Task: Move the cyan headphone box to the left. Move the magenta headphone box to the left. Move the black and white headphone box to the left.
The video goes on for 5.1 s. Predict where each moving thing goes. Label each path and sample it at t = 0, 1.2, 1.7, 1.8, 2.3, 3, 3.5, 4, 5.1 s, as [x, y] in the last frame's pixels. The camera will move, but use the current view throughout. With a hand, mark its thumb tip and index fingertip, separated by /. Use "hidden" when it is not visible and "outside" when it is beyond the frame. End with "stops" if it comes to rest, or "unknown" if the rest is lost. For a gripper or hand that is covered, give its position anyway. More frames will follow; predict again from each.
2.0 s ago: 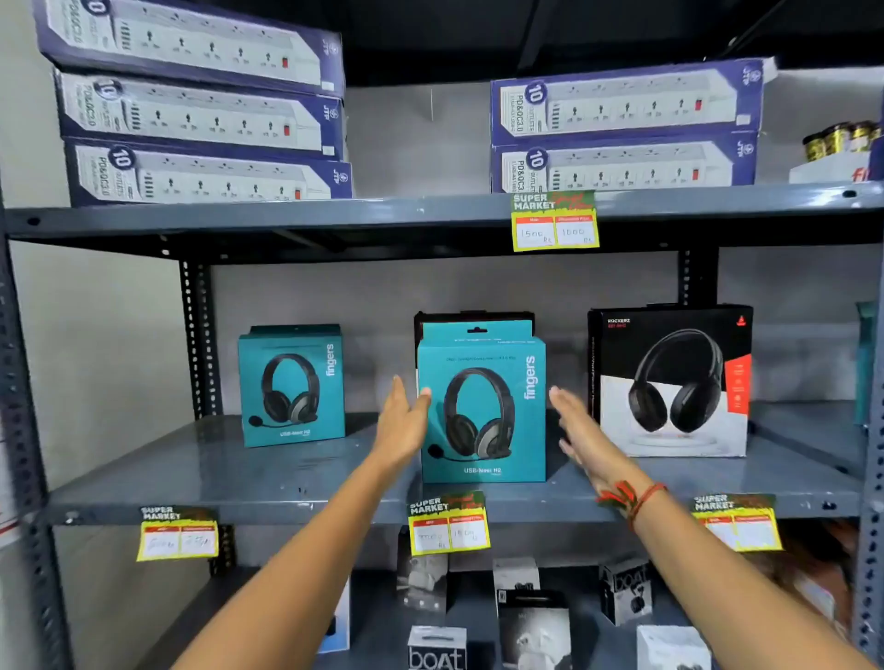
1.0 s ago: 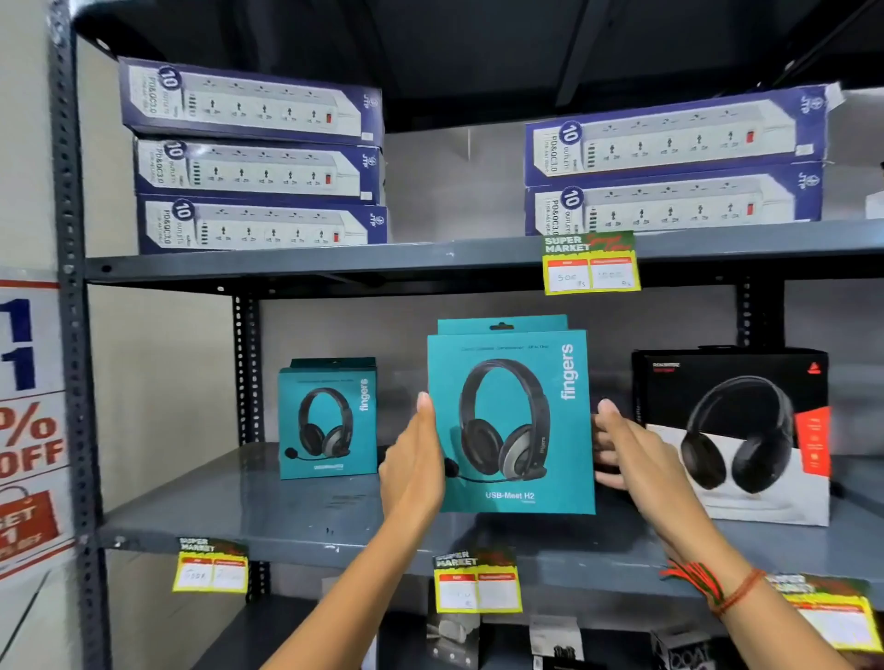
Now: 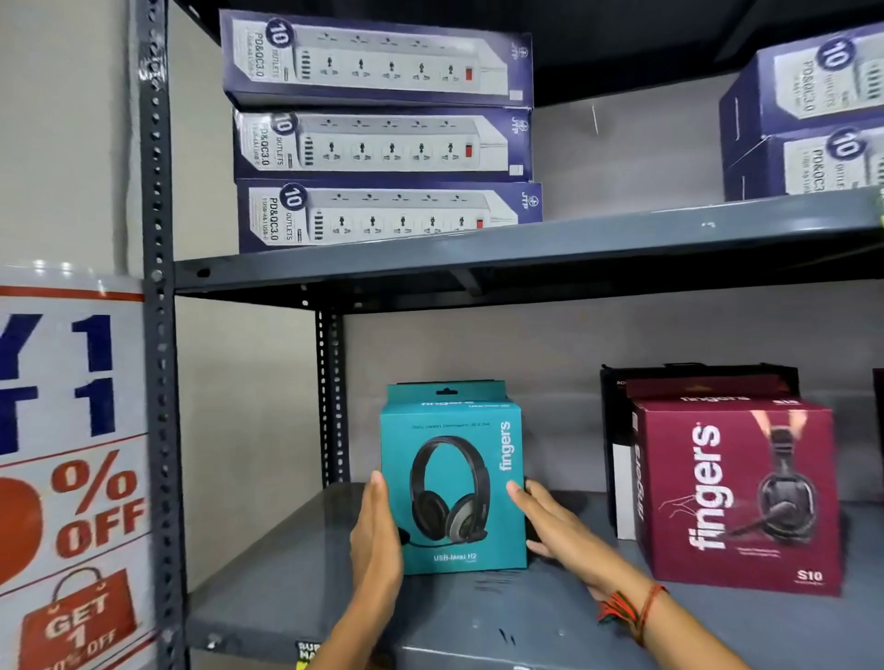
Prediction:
cyan headphone box: [453, 483] [520, 489] stops
magenta headphone box: [738, 492] [729, 489] [775, 448] [733, 456] [519, 516] [499, 510] stops
black and white headphone box: outside outside outside outside outside outside outside outside [711, 476]
left hand: [374, 468]/[394, 472] [656, 464]/[649, 477] [699, 413]/[697, 470] [672, 425]/[679, 482] [462, 511]/[467, 520] [773, 401]/[696, 343] outside outside [682, 438]/[635, 456]
right hand: [509, 481]/[511, 471] [838, 474]/[788, 468] outside/[875, 453] outside/[831, 467] [625, 501]/[597, 499] outside outside outside outside/[859, 469]

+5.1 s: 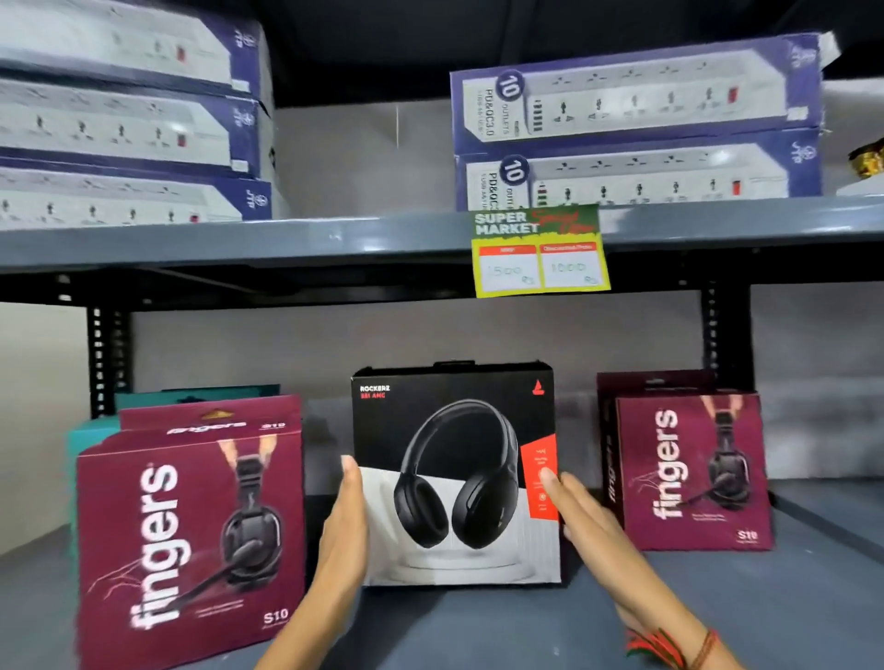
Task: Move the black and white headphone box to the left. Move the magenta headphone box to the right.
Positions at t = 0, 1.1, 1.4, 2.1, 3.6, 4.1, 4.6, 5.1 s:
magenta headphone box: [191, 541] [191, 541] [226, 531] [415, 469] [717, 499] [710, 498] [729, 508] [740, 504]
black and white headphone box: [456, 474] [510, 449] stops
left hand: [346, 446]/[365, 460] [118, 415]/[64, 380] [81, 533]/[106, 525] [221, 448]/[304, 458] [726, 555]/[621, 465] [736, 554]/[663, 494] [765, 571]/[669, 496] [501, 466]/[381, 380]
right hand: [541, 471]/[542, 464] [319, 464]/[354, 402] [275, 504]/[318, 480] [493, 421]/[459, 445] [781, 534]/[766, 478] [776, 541]/[741, 494] [801, 555]/[756, 497] [612, 483]/[667, 377]

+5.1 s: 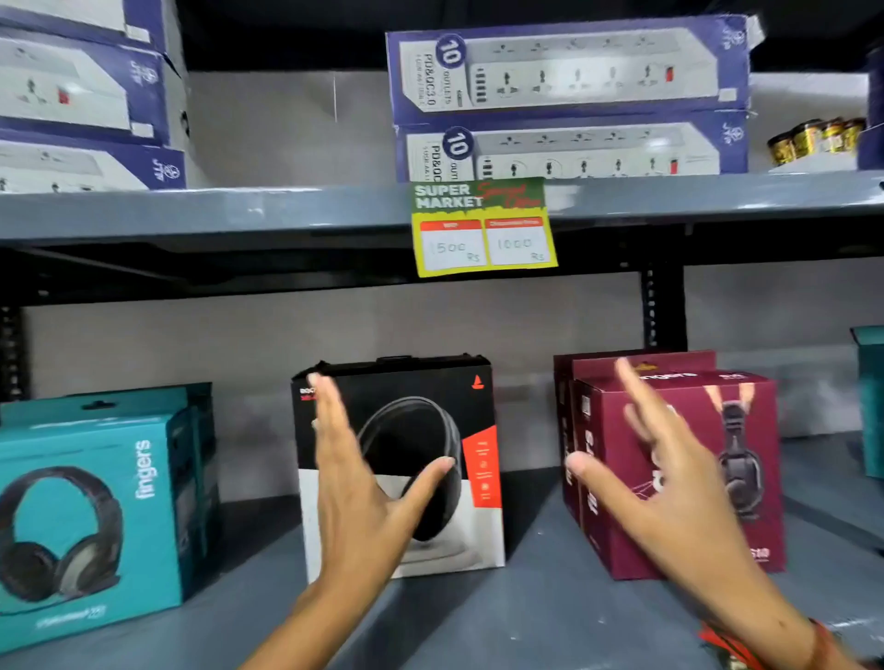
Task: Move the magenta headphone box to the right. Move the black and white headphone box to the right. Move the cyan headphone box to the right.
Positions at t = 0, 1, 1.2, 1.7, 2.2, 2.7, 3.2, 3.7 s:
cyan headphone box: [90, 518] [90, 518] [90, 518] [90, 518] [90, 518] [172, 516] [182, 511] [183, 510]
left hand: [454, 456]/[320, 371] [340, 533]/[343, 496] [340, 537]/[344, 499] [342, 543]/[344, 503] [49, 506]/outside [29, 583]/[62, 528] [30, 577]/[75, 537] [10, 576]/[78, 522]
right hand: [565, 466]/[616, 355] [432, 507]/[442, 480] [431, 513]/[446, 482] [428, 520]/[455, 469] [101, 549]/[189, 411] [99, 545]/[156, 494] [85, 547]/[146, 499] [93, 547]/[195, 481]

